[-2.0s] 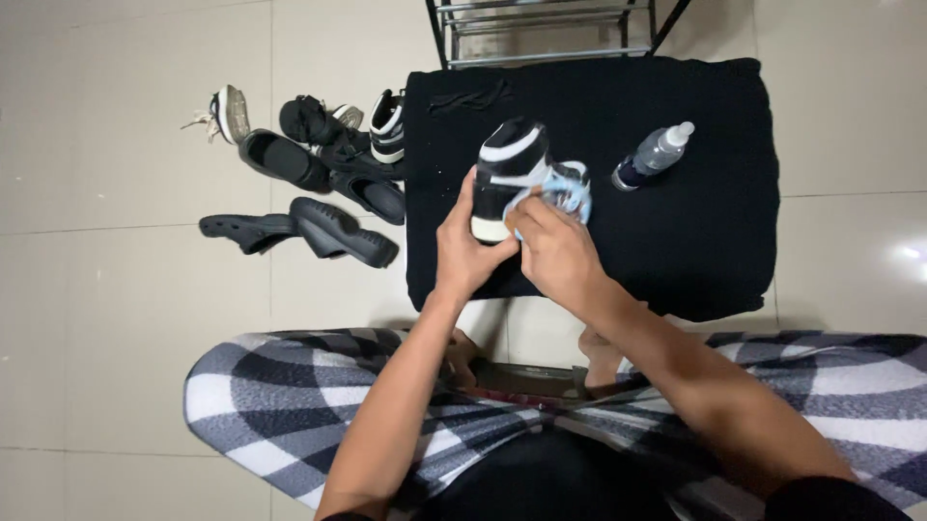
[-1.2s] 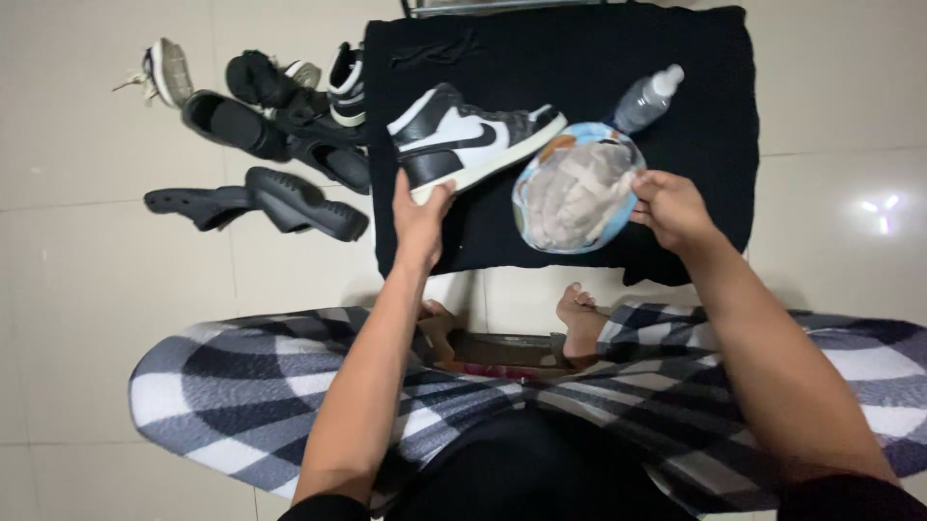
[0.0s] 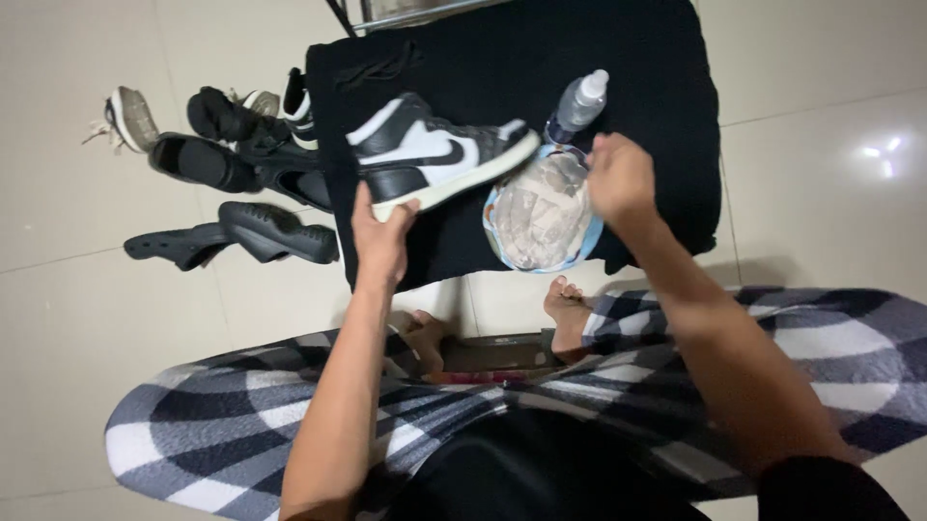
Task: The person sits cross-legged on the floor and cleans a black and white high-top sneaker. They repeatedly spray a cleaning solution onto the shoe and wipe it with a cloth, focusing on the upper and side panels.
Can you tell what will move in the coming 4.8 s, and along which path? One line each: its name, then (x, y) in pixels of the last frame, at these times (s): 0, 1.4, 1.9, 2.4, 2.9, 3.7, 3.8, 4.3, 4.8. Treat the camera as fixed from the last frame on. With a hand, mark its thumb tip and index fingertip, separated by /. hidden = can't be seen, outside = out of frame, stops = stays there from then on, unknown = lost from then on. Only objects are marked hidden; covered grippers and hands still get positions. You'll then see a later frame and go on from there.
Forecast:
black and white high-top sneaker: (433, 155) (470, 183) (469, 181) (469, 194) (477, 191) (472, 189) (468, 192) stops
light blue and grey cloth: (543, 211) (514, 252) stops
clear spray bottle: (577, 107) (577, 107) (577, 107) (577, 107) (569, 111) (530, 203) (518, 224) (499, 252) (501, 253)
left hand: (412, 202)/(391, 173) (373, 149)/(411, 180) (380, 151)/(414, 149) (398, 159)/(410, 164) (399, 150)/(411, 177) (379, 139)/(420, 171) (380, 140)/(420, 173) (356, 153)/(420, 179) (356, 153)/(423, 177)
right hand: (597, 141)/(593, 153) (473, 245)/(496, 170) (479, 231)/(492, 155) (499, 215)/(499, 161) (597, 62)/(572, 80) (500, 131)/(502, 174) (493, 135)/(488, 176) (457, 164)/(467, 224) (458, 167)/(465, 222)

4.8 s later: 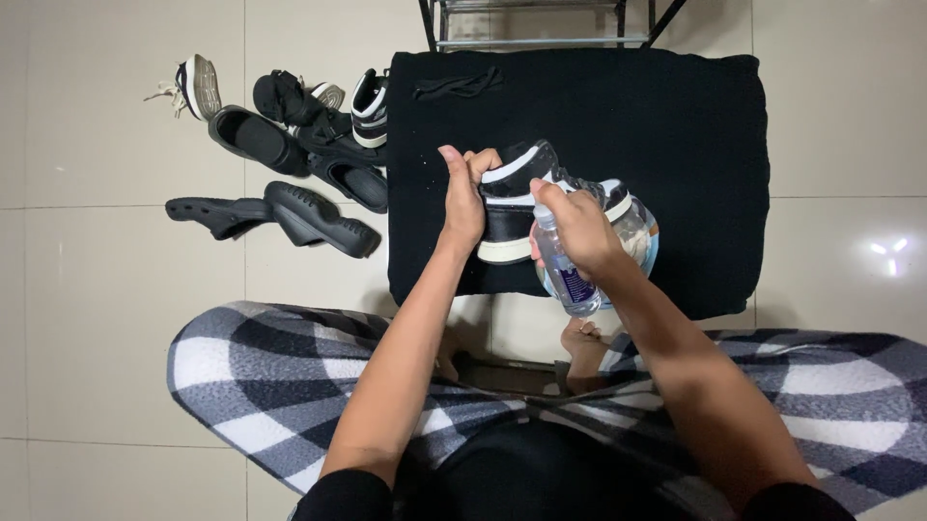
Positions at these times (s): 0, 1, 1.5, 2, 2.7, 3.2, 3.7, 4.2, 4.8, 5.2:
black and white high-top sneaker: (530, 204) (529, 202) (527, 200) (491, 199) (496, 203) (481, 215) (477, 207) (481, 205) (476, 211) (472, 215)
light blue and grey cloth: (629, 246) (629, 246) (629, 246) (629, 246) (685, 237) (536, 244) (559, 212) (574, 191) (552, 203) (550, 215)
clear spray bottle: (565, 263) (573, 258) (662, 150) (620, 135) (618, 125) stops
left hand: (445, 151)/(493, 185) (442, 146)/(488, 182) (421, 148)/(465, 183) (381, 152)/(426, 187) (404, 135)/(433, 187) (430, 139)/(459, 175) (455, 151)/(461, 170) (425, 144)/(477, 166) (415, 147)/(460, 148) (420, 144)/(462, 146)
right hand: (538, 179)/(531, 231) (546, 174)/(536, 225) (660, 91)/(665, 108) (605, 125)/(641, 98) (619, 214)/(615, 192) (481, 183)/(484, 158) (491, 187)/(469, 177) (492, 183)/(479, 159) (486, 191)/(470, 163) (484, 188)/(469, 161)

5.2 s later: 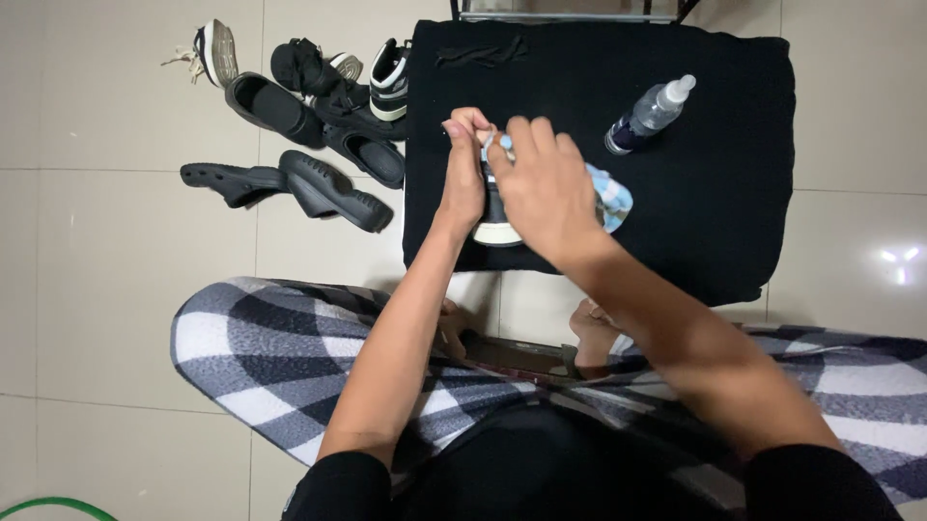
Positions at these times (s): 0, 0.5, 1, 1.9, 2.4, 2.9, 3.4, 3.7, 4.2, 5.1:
black and white high-top sneaker: (495, 200) (503, 191) (511, 188) (515, 192) (514, 193) (516, 192) stops
light blue and grey cloth: (601, 198) (531, 248) (542, 270) (567, 256) (554, 239) (582, 243) (586, 264) (551, 236) (548, 251) (566, 263)
left hand: (446, 122)/(488, 127) (455, 123)/(488, 131) (448, 125)/(485, 135) (448, 125)/(491, 136) (458, 117)/(499, 135) (459, 116)/(496, 136) (453, 114)/(487, 137) (439, 113)/(474, 135) (437, 118)/(472, 142) (442, 119)/(482, 142)
right hand: (511, 172)/(497, 143) (514, 172)/(507, 164) (519, 186)/(512, 171) (524, 184)/(507, 173) (528, 162)/(513, 146) (521, 198)/(507, 173) (582, 198)/(579, 189) (576, 185)/(575, 166) (567, 174)/(549, 181) (571, 162)/(532, 159)

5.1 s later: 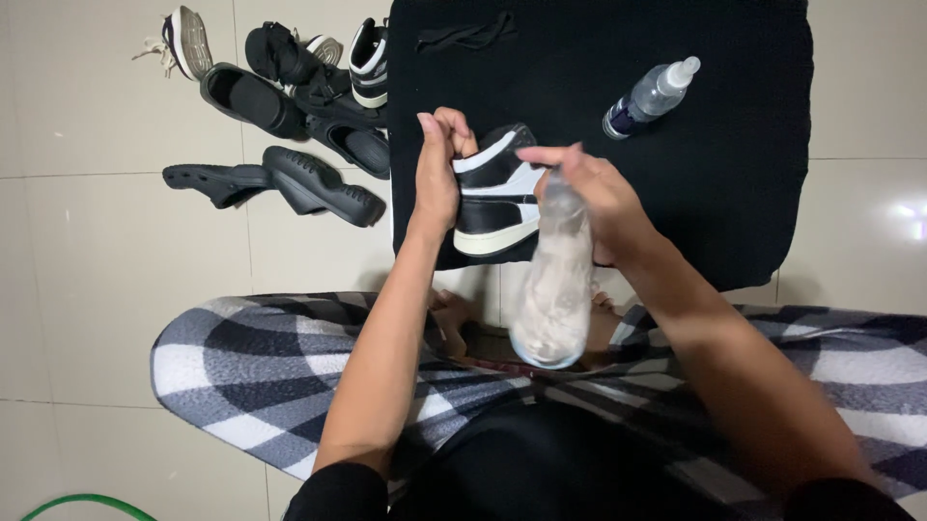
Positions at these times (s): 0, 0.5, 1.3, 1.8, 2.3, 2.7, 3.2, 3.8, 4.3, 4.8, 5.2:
black and white high-top sneaker: (510, 192) (530, 178) (538, 176) (513, 178) (510, 172) (487, 187) (496, 188) (514, 159) (506, 163) (526, 147) (526, 147)
light blue and grey cloth: (553, 275) (616, 248) (578, 246) (594, 256) (636, 229) (633, 200) stops
clear spray bottle: (650, 98) (650, 98) (650, 98) (650, 98) (650, 98) (650, 98) (652, 87) (727, 46) (539, 220) (528, 255) (531, 257)
left hand: (420, 116)/(465, 137) (423, 110)/(479, 130) (441, 109)/(495, 133) (403, 109)/(459, 127) (385, 116)/(440, 133) (387, 125)/(429, 150) (380, 149)/(429, 156) (447, 144)/(451, 134) (444, 148)/(463, 137) (440, 137)/(467, 115) (439, 135)/(468, 113)
right hand: (560, 159)/(520, 154) (475, 261)/(482, 173) (470, 262)/(484, 163) (515, 212)/(546, 127) (622, 125)/(624, 154) (700, 94)/(701, 86) (712, 24)/(665, 41) (886, 17)/outside (560, 126)/(523, 199) (521, 179)/(515, 235) (521, 189)/(515, 238)

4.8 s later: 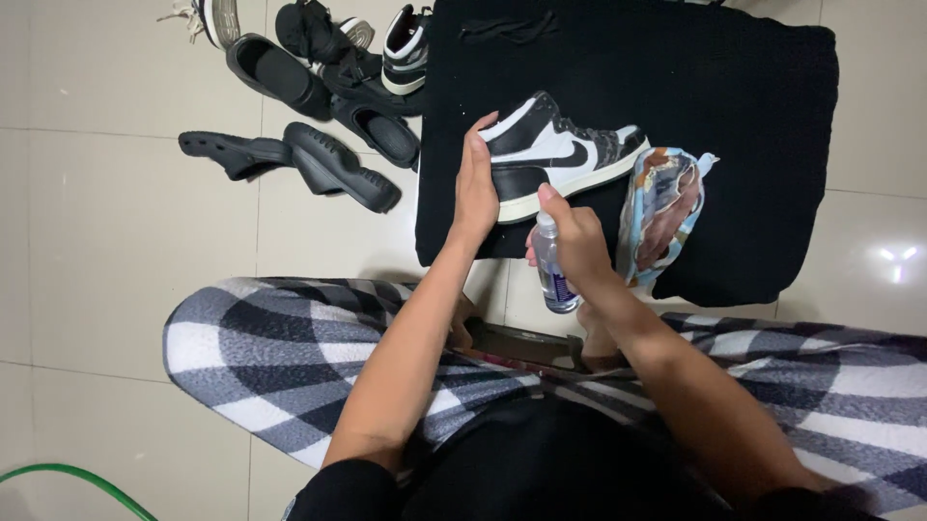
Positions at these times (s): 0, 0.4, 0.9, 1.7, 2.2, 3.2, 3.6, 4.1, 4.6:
black and white high-top sneaker: (553, 156) (553, 156) (553, 156) (554, 157) (554, 156) (546, 158) (557, 145) (542, 146) (540, 139)
light blue and grey cloth: (663, 211) (663, 211) (663, 211) (663, 211) (663, 211) (663, 211) (646, 208) (670, 164) (664, 175)
clear spray bottle: (553, 263) (557, 266) (562, 261) (562, 256) (576, 240) (676, 68) stops
left hand: (471, 136)/(496, 117) (470, 134)/(497, 116) (471, 135)/(497, 118) (468, 135)/(497, 119) (469, 136)/(495, 119) (539, 216)/(493, 146) (551, 198)/(505, 147) (558, 205)/(514, 145) (558, 199)/(512, 139)
right hand: (547, 187)/(533, 242) (545, 197)/(532, 245) (556, 191)/(537, 241) (568, 190)/(542, 234) (601, 187)/(562, 211) (661, 66)/(724, 30) (637, 192)/(670, 146) (553, 173)/(526, 136) (546, 187)/(533, 163)

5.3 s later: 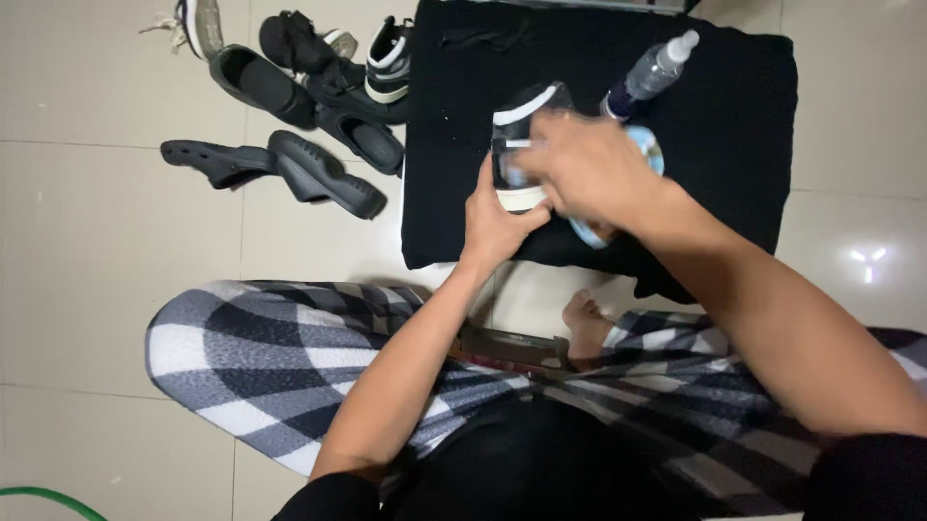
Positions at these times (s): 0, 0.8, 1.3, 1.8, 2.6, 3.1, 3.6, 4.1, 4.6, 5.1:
black and white high-top sneaker: (527, 145) (533, 142) (527, 153) (519, 157) (531, 143) (535, 141) (529, 142) (531, 151) (522, 134) (508, 161)
light blue and grey cloth: (616, 181) (622, 219) (590, 207) (575, 201) (597, 228) (609, 244) (600, 236) (605, 134) (547, 144) (536, 125)
left hand: (550, 201)/(503, 139) (548, 200)/(504, 141) (548, 201)/(473, 122) (550, 199)/(483, 115) (542, 200)/(484, 120) stops
right hand: (537, 183)/(515, 171) (547, 178)/(526, 167) (522, 152)/(525, 129) (522, 136)/(514, 113) (539, 176)/(530, 158) (542, 187)/(533, 171) (538, 184)/(535, 168) (630, 76)/(641, 45) (512, 182)/(574, 107) (528, 135)/(535, 112)

